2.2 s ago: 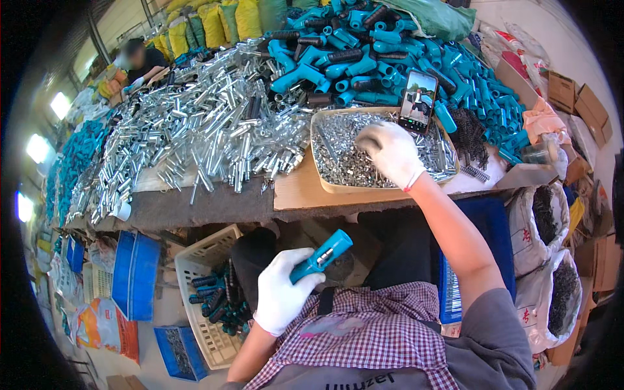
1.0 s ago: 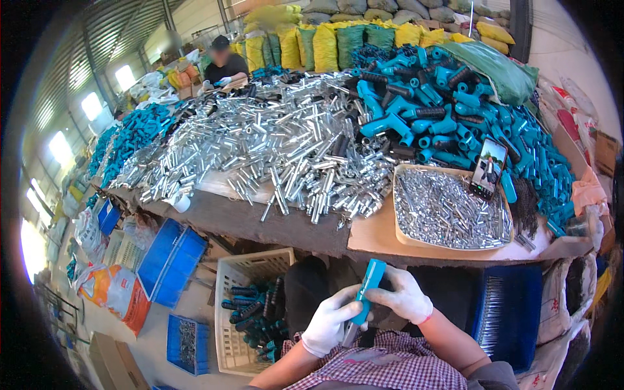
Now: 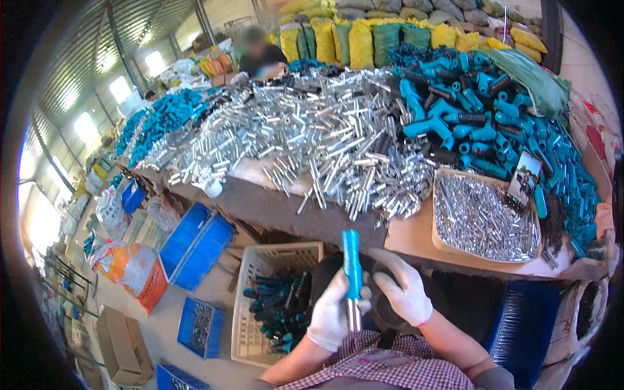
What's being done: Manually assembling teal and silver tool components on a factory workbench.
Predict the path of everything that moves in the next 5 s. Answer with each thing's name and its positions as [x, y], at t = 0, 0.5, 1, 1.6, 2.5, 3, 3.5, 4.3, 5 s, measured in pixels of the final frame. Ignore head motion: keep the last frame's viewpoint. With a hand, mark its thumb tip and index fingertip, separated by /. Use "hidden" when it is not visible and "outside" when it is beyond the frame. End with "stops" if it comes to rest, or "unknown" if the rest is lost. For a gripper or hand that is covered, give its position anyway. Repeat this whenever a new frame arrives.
teal barrel with silver tube: [352, 273] [336, 275] [342, 277] [333, 284] [322, 280] [333, 271] [355, 266] [361, 290] [407, 295]
black ribbed grip sleeve: [444, 156] [444, 156] [444, 156] [444, 156] [444, 156] [444, 156] [444, 156] [439, 139] [452, 259]
teal pistol-grip handle: [431, 127] [431, 127] [431, 127] [431, 127] [431, 127] [424, 129] [453, 145] stops
left hand: [339, 276]/[355, 270] [324, 275]/[338, 262] [329, 278]/[343, 264] [321, 287]/[336, 276] [310, 280]/[323, 274] [323, 272]/[337, 268] [343, 267]/[358, 262] [346, 292]/[363, 280] [395, 297]/[405, 285]
right hand: [379, 277]/[374, 255] [366, 280]/[345, 261] [368, 276]/[346, 259] [376, 172]/[375, 168] [358, 167]/[361, 166] [442, 124]/[431, 112] [458, 141]/[454, 137] [446, 161]/[454, 151] [459, 265]/[455, 242]

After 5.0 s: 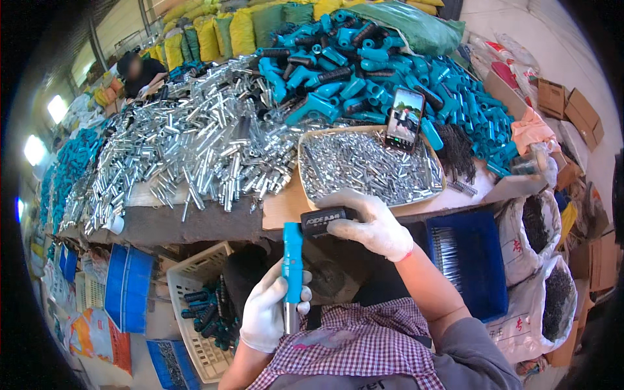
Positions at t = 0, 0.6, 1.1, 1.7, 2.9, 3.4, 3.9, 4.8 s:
teal barrel with silver tube: [293, 270] [314, 284] [336, 281] [333, 275] [301, 276] [298, 301] [295, 328] [301, 324]
black ribbed grip sleeve: [324, 220] [316, 273] [336, 279] [336, 272] [303, 272] [301, 298] [303, 324] [309, 323]
teal pistol-grip handle: [314, 104] [314, 104] [314, 104] [314, 104] [345, 180] [364, 281] [344, 270] [364, 301]
dark coil spring: hidden hidden [450, 185] hidden [321, 250] hidden hidden hidden
left hand: [277, 276]/[290, 260] [322, 287]/[315, 256] [345, 286]/[334, 271] [345, 291]/[331, 257] [309, 292]/[295, 259] [311, 318]/[298, 286] [295, 330]/[307, 319] [301, 325]/[292, 309]
right hand: [333, 224]/[325, 202] [326, 273]/[316, 246] [455, 187]/[454, 181] [364, 256]/[356, 246] [338, 205]/[335, 173] [365, 268]/[333, 264] [346, 314]/[326, 314] [361, 256]/[342, 243]

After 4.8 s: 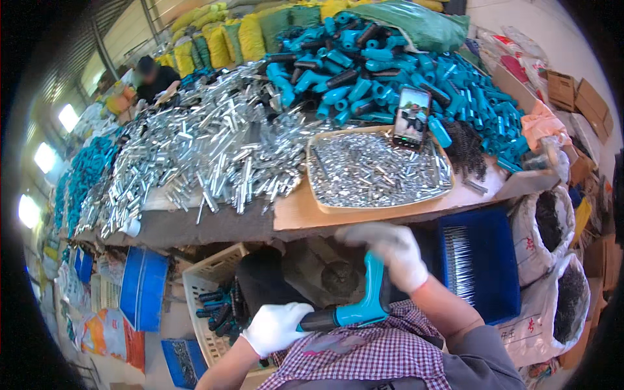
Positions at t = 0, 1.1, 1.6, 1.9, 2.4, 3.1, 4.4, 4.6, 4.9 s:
teal barrel with silver tube: [310, 322] [290, 311] [292, 269] [308, 264] [331, 263] [334, 275] [342, 301] [340, 297] [339, 296]
black ribbed grip sleeve: [318, 321] [296, 308] [316, 277] [329, 281] hidden hidden hidden hidden hidden
teal pistol-grip handle: [371, 300] [330, 291] [358, 274] [348, 303] [367, 306] [404, 271] [394, 279] [406, 279] [407, 278]
silver nozzle tip: hidden hidden hidden hidden [229, 210] [300, 266] [299, 303] [294, 293] [295, 294]
left hand: [309, 322]/[301, 307] [303, 313]/[294, 303] [260, 230]/[258, 212] [237, 202]/[240, 187] [235, 215]/[231, 205] [286, 258]/[289, 258] [298, 315]/[309, 304] [293, 306]/[293, 285] [287, 303]/[291, 287]
right hand: [366, 255]/[348, 242] [312, 285]/[303, 276] [304, 291]/[307, 275] [312, 285]/[305, 268] [327, 275]/[314, 253] [326, 285]/[320, 260] [335, 312]/[320, 301] [331, 309]/[321, 294] [328, 307]/[321, 292]

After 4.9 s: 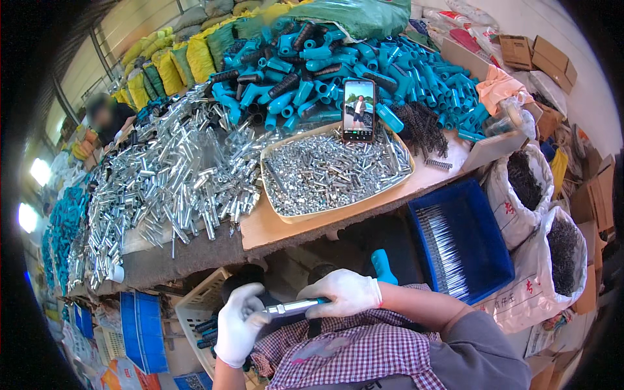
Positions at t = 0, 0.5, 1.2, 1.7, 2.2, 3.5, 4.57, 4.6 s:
teal barrel with silver tube: [320, 303] [320, 302] [322, 299] [323, 275] [302, 310] hidden [193, 303] [196, 309]
black ribbed grip sleeve: hidden hidden hidden [304, 295] [298, 324] hidden [193, 310] [197, 316]
teal pistol-grip handle: [384, 271] [385, 270] [371, 268] [287, 322] [289, 345] hidden hidden hidden
silver nozzle tip: [277, 310] [276, 309] [270, 307] [362, 221] hidden hidden hidden hidden
left hand: [271, 320]/[271, 304] [277, 322]/[279, 306] [286, 317]/[274, 294] [305, 338]/[286, 293] [306, 314]/[296, 292] [330, 287]/[322, 286] [201, 315]/[188, 306] [204, 315]/[191, 307]
right hand: [311, 316]/[303, 302] [311, 315]/[303, 302] [316, 311]/[306, 303] [349, 247]/[335, 251] [315, 290]/[317, 289] [313, 268]/[314, 265] [355, 268]/[349, 268] [355, 270]/[349, 270]

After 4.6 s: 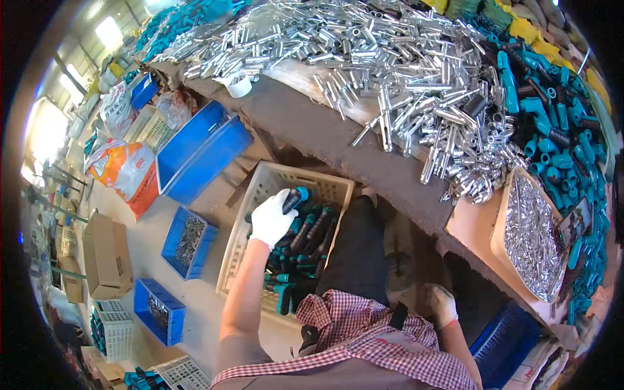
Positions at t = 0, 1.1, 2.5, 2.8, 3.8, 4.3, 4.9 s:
slotted silver tube: hidden hidden [470, 295] [469, 303] [461, 294] [445, 287] [451, 289]
silver piston rod: hidden hidden [458, 278] [456, 281] [451, 274] [433, 268] [441, 271]
left hand: [299, 210]/[294, 190] [364, 199]/[359, 192] [469, 303]/[472, 270] [472, 304]/[453, 262] [459, 285]/[461, 242] [439, 277]/[442, 236] [442, 282]/[455, 246]
right hand: [434, 295]/[431, 290] [442, 293]/[433, 283] [479, 299]/[464, 289] [514, 294]/[513, 285] [554, 220]/[551, 217] [526, 188]/[523, 182] [556, 266]/[556, 250]

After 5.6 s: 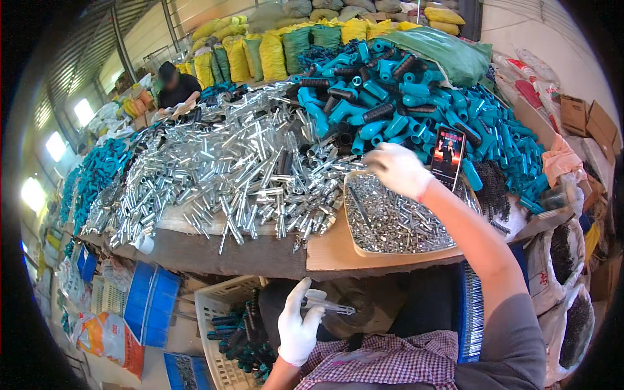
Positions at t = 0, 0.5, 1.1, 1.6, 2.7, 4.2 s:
slotted silver tube: [330, 306] [305, 311] [307, 313] [293, 290] [368, 324] [342, 305]
silver piston rod: [309, 301] [279, 306] [281, 308] [259, 296] hidden hidden
left hand: [317, 310]/[305, 282] [287, 312]/[274, 286] [288, 313]/[274, 287] [255, 298]/[243, 274] [368, 336]/[366, 317] [344, 319]/[339, 302]
right hand: [374, 168]/[369, 167] [317, 195]/[321, 183] [323, 163]/[329, 160] [368, 219]/[361, 205] [413, 296]/[407, 287] [472, 153]/[462, 141]

